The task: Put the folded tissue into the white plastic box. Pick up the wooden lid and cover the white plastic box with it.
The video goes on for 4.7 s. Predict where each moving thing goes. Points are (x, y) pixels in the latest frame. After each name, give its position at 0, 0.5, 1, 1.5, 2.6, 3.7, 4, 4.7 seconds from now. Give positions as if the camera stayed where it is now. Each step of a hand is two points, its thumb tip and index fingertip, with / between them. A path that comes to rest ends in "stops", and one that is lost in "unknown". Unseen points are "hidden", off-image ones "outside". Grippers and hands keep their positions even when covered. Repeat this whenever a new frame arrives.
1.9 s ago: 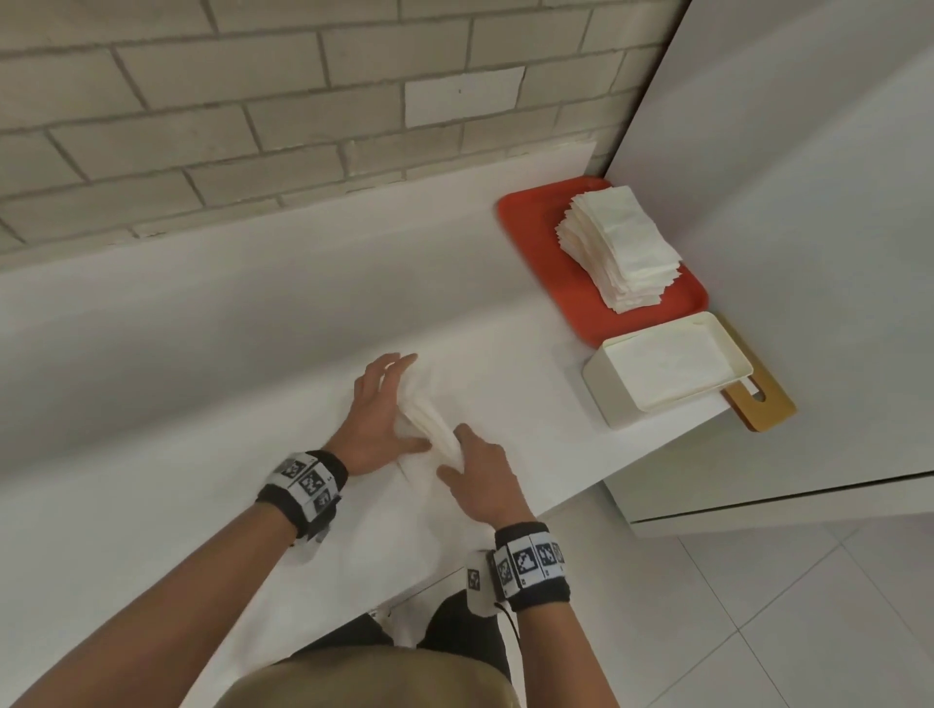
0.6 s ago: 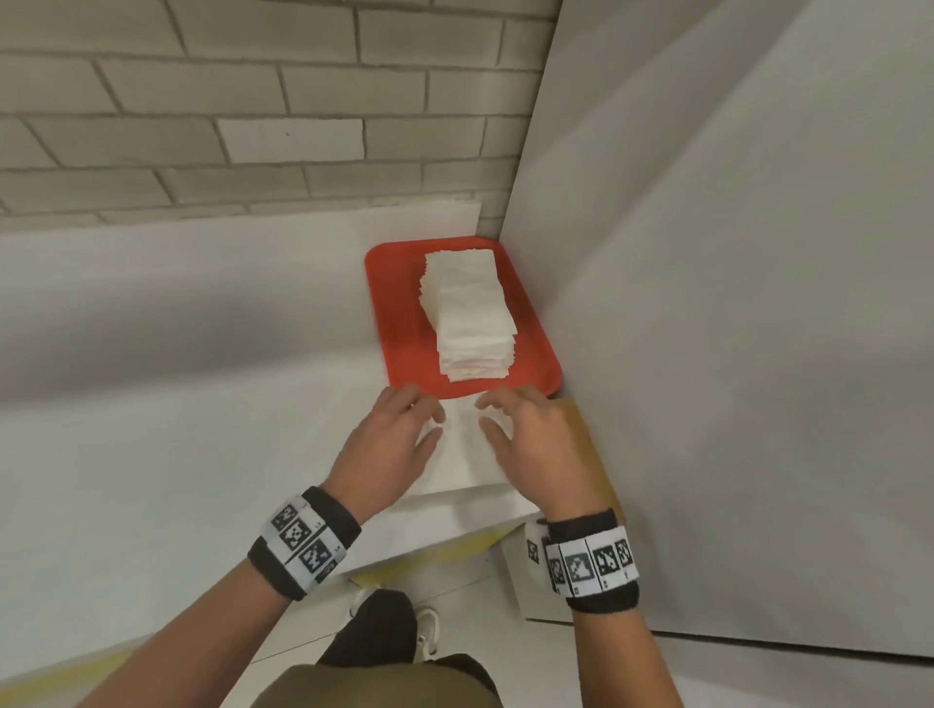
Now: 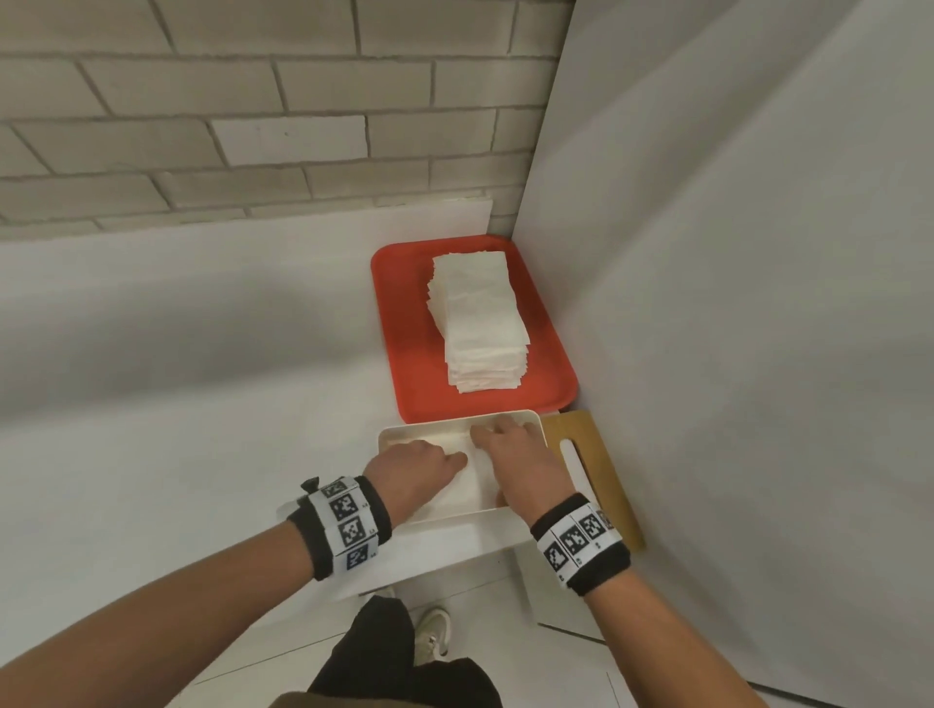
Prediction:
white tissue bundle: hidden hidden hidden (473, 292) (465, 411) (466, 482) (469, 487) (467, 456)
left hand: (415, 465)/(447, 451) (441, 486)/(470, 465) (445, 425)/(438, 416) (473, 331)/(455, 303) (414, 379)/(406, 335) (452, 497)/(450, 472) (373, 501)/(438, 466) (459, 518)/(461, 464)
right hand: (514, 471)/(474, 429) (497, 471)/(464, 448) (510, 420)/(500, 408) (469, 306)/(508, 298) (513, 405)/(524, 350) (484, 475)/(473, 427) (511, 497)/(504, 475) (510, 465)/(504, 411)

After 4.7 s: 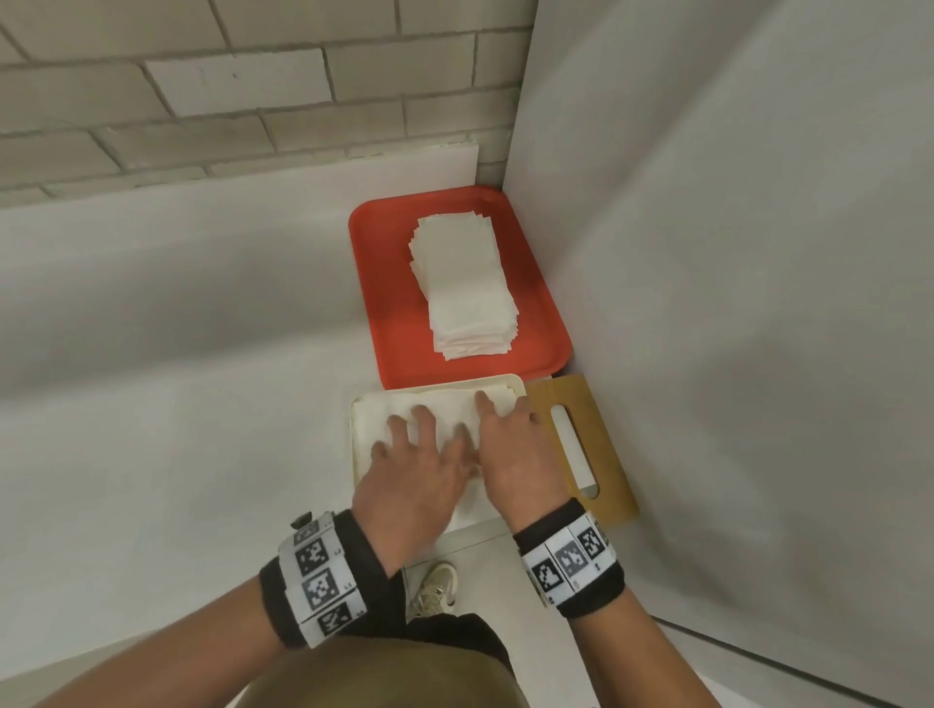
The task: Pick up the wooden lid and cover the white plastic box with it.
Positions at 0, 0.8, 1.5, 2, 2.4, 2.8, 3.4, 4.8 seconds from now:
slotted wooden lid: (582, 448) (570, 453) (417, 470) (411, 480) (433, 447) (442, 440) (433, 437) (445, 433)
left hand: (440, 492)/(442, 436) (481, 469)/(508, 419) (446, 523)/(436, 474) (423, 511)/(404, 418) (419, 506)/(405, 387) (433, 436)/(403, 383) (453, 489)/(399, 388) (449, 480)/(401, 392)
right hand: (494, 436)/(487, 380) (526, 470)/(557, 421) (436, 491)/(402, 435) (455, 495)/(426, 404) (490, 495)/(470, 371) (477, 403)/(508, 362) (474, 408)/(489, 383) (450, 445)/(463, 447)

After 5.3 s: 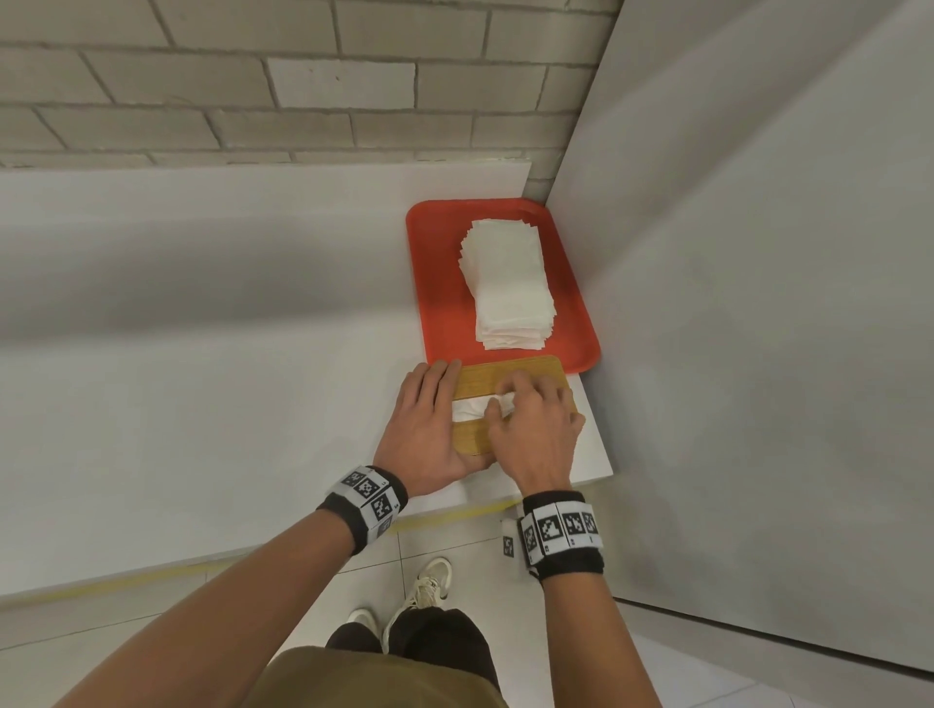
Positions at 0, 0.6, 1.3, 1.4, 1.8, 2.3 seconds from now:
white tissue bundle: (479, 407) (483, 410) (502, 408) (502, 405) (510, 402) (503, 399)
left hand: (499, 453)/(454, 368) (502, 454)/(455, 369) (502, 455)/(459, 365) (498, 441)/(473, 365) (490, 411)/(480, 406) (458, 416)/(453, 404)
right hand: (498, 403)/(499, 398) (506, 418)/(493, 409) (546, 402)/(540, 393) (534, 403)/(527, 395) (537, 384)/(535, 388) (538, 399)/(544, 397)

